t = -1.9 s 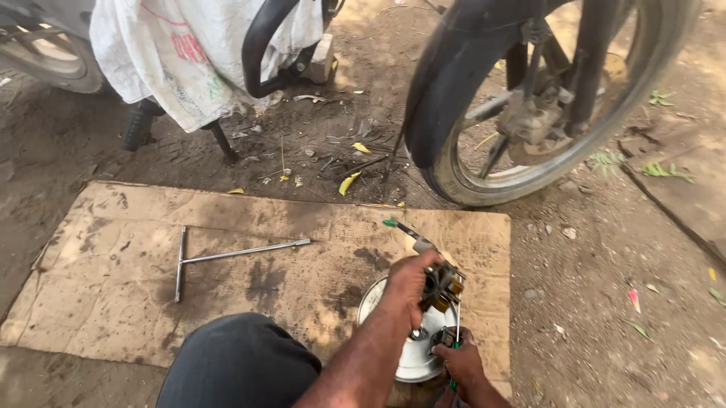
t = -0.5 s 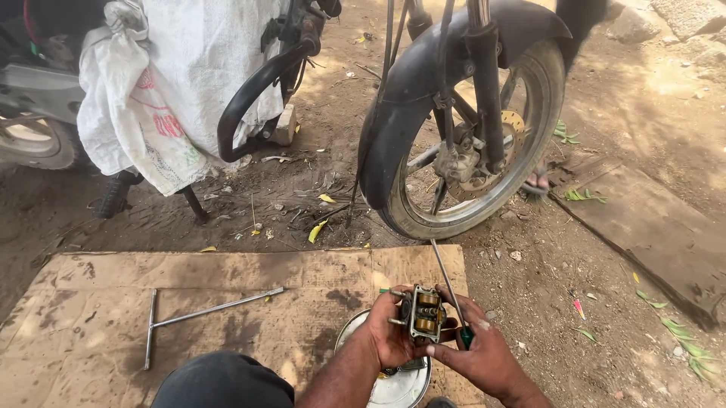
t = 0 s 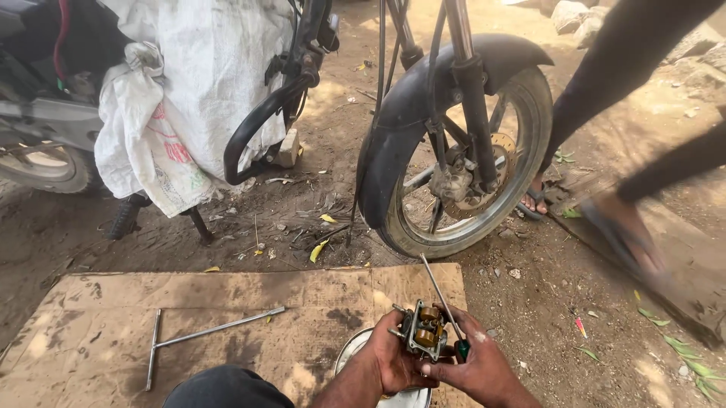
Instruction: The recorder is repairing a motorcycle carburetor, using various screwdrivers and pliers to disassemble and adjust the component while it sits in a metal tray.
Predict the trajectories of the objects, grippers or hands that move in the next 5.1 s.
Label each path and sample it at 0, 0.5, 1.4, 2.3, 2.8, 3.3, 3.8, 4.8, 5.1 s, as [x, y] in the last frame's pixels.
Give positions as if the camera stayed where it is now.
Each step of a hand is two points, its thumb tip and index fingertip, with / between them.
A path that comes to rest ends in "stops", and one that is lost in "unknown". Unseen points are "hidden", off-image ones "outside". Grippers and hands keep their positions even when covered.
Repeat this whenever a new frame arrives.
metal carburetor body: [424, 331] [424, 331] [427, 339] [433, 330] [424, 328] [418, 317] [426, 330] [433, 336] [434, 339]
long green-handled screwdriver: [449, 315] [449, 313] [473, 328] [490, 330] [498, 336] [546, 321] [543, 368] [506, 376] [506, 368]
amber carburetor float: [428, 328] [424, 329] [427, 338] [435, 327] [424, 325] [417, 315] [425, 320] [432, 327] [432, 329]
left hand: [399, 312]/[443, 334] [373, 291]/[422, 311] [385, 297]/[432, 315] [415, 304]/[435, 318] [396, 296]/[432, 305] [379, 282]/[428, 291] [407, 303]/[427, 320] [409, 315]/[431, 324] [411, 317]/[435, 329]
right hand: [422, 364]/[440, 306] [421, 367]/[448, 305] [455, 349]/[451, 333] [452, 348]/[457, 345] [470, 348]/[471, 341] [531, 327]/[526, 307] [502, 357]/[530, 357] [468, 359]/[487, 349] [467, 355]/[481, 346]

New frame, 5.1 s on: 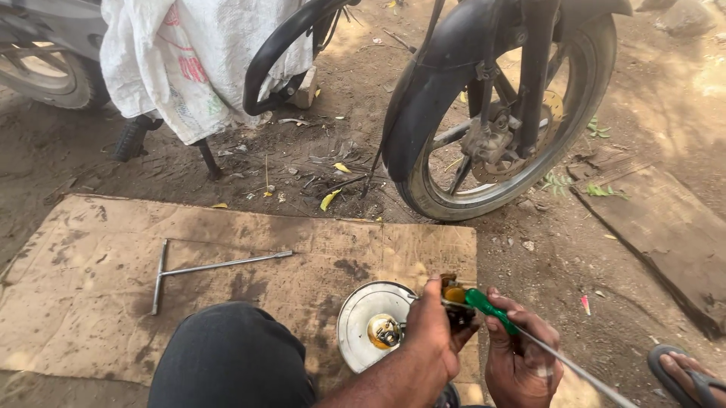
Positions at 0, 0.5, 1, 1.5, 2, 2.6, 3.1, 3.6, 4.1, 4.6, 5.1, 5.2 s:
metal carburetor body: [455, 304] [452, 306] [465, 300] [476, 313] [474, 315] [474, 316] [465, 291] [457, 290] [439, 290] [456, 291] stops
long green-handled screwdriver: [540, 345] [555, 351] [642, 332] [611, 289] [622, 286] [599, 282] [538, 331] [518, 304] [499, 297] [510, 309] stops
amber carburetor float: [454, 294] [451, 298] [464, 298] [474, 313] [473, 316] [471, 317] [465, 290] [458, 291] [439, 290] [458, 291] stops
left hand: [433, 280]/[456, 294] [433, 278]/[453, 290] [451, 269]/[482, 290] [472, 269]/[505, 279] [476, 275]/[504, 281] [472, 274]/[503, 282] [439, 262]/[461, 256] [430, 265]/[452, 257] [420, 256]/[438, 253] [433, 263]/[452, 254] stops
right hand: [497, 326]/[515, 319] [503, 320]/[529, 313] [603, 311]/[618, 307] [586, 297]/[586, 286] [584, 297]/[588, 292] [574, 301]/[572, 294] [495, 334]/[499, 330] [474, 314]/[476, 314] [458, 307]/[457, 314] [473, 309]/[474, 313] [473, 303]/[475, 308] [478, 306]/[476, 310]

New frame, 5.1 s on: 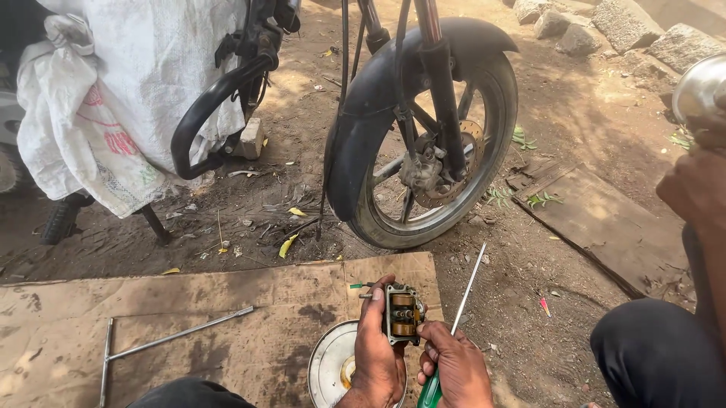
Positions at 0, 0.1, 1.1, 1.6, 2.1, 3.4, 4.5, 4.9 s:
metal carburetor body: [403, 314] [407, 314] [390, 309] [409, 323] [414, 334] [418, 344] stops
long green-handled screwdriver: [456, 323] [459, 324] [513, 304] [571, 332] [568, 335] [536, 342] [541, 348] [539, 349]
amber carburetor float: [403, 314] [407, 314] [384, 308] [404, 320] [407, 329] [413, 337] stops
left hand: [374, 291]/[395, 280] [377, 289]/[397, 278] [372, 271]/[406, 279] [399, 284]/[427, 311] [404, 289]/[436, 316] [397, 277]/[447, 328] [402, 280]/[450, 334] [399, 277]/[450, 335]
right hand: [424, 326]/[427, 331] [429, 328]/[429, 333] [531, 344]/[543, 330] [643, 316]/[621, 315] [607, 329]/[598, 312] [539, 348]/[569, 318] [544, 349]/[572, 324] [544, 350]/[576, 324]

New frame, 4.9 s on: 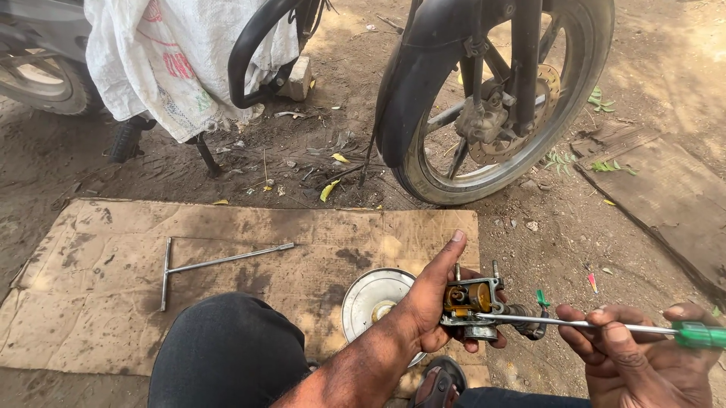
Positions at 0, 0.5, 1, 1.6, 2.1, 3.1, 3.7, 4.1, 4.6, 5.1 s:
metal carburetor body: [472, 305] [473, 309] [477, 317] [477, 316] [473, 273] [467, 268] [457, 263] [452, 257] [399, 229] [399, 230]
long green-handled screwdriver: [605, 325] [604, 329] [612, 347] [613, 345] [569, 307] [514, 312] [496, 309] [496, 312] [445, 356] [465, 326]
amber carburetor float: [467, 297] [470, 302] [479, 310] [480, 310] [485, 265] [477, 266] [468, 262] [460, 256] [398, 231] [396, 231]
left hand: [454, 231]/[503, 298] [458, 234]/[502, 300] [463, 241]/[491, 301] [461, 244]/[484, 302] [459, 242]/[472, 253] [440, 247]/[447, 248] [431, 244]/[439, 241] [421, 236]/[434, 236] [372, 217]/[380, 217] [373, 218]/[381, 218]
right hand: [611, 327]/[659, 305] [608, 328]/[656, 304] [614, 337]/[635, 326] [606, 342]/[662, 332] [547, 313]/[551, 309] [487, 289]/[492, 289] [482, 278]/[480, 279] [480, 292]/[477, 291] [431, 343]/[435, 358] [446, 304]/[449, 304]

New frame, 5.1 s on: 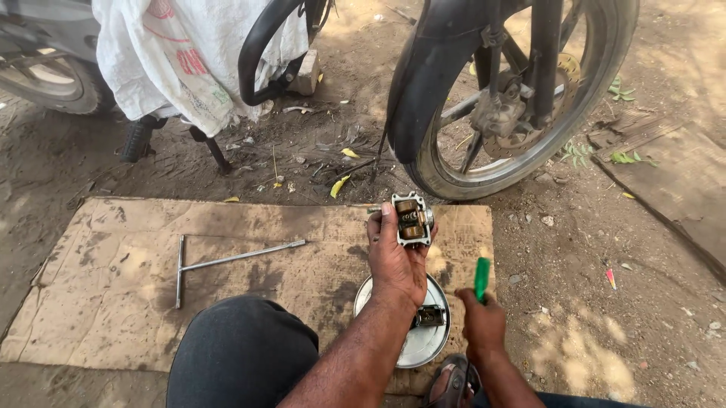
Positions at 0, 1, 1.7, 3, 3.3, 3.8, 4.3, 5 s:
metal carburetor body: [411, 221] [438, 251] [388, 217] [376, 222] [393, 237] [406, 214] [430, 237] [489, 277]
long green-handled screwdriver: [478, 317] [488, 264] [429, 334] hidden [510, 282] [504, 289] [495, 318] [495, 318]
amber carburetor float: [410, 220] [439, 248] [411, 337] [414, 318] stops
left hand: [385, 209]/[392, 209] [423, 229]/[424, 232] [366, 203]/[369, 204] [376, 196]/[383, 202] [385, 208]/[396, 212] [389, 191]/[395, 199] [418, 211]/[412, 215] [497, 252]/[473, 250]
right hand: [458, 296]/[460, 296] [450, 273]/[458, 227] [416, 343]/[422, 313] [685, 328]/[661, 329] outside [628, 312]/[613, 315] [584, 252]/[517, 255] [524, 296]/[527, 283]

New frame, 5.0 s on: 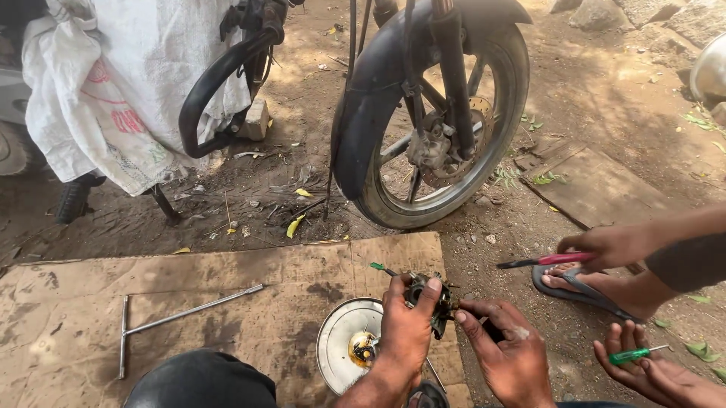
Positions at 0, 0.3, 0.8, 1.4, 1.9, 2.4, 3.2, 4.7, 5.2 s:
metal carburetor body: [431, 304] [432, 303] [369, 260] [371, 262] [402, 281] [414, 293] [419, 297] [435, 309] [422, 297]
small green-handled screwdriver: [635, 355] [635, 355] [635, 355] [635, 355] [599, 293] [580, 297] [588, 295] [486, 320] [481, 321]
left hand: [434, 280]/[417, 280] [439, 282]/[417, 278] [367, 238]/[359, 240] [363, 234]/[360, 241] [397, 252]/[395, 259] [410, 265]/[407, 270] [416, 268]/[411, 272] [446, 285]/[427, 284] [441, 287]/[419, 279]
right hand: [461, 317]/[464, 304] [461, 317]/[464, 306] [549, 291]/[527, 291] [545, 328]/[559, 298] [615, 307]/[563, 296] [591, 315]/[581, 297] [588, 315]/[581, 296] [506, 326]/[524, 323] [493, 328]/[495, 329]

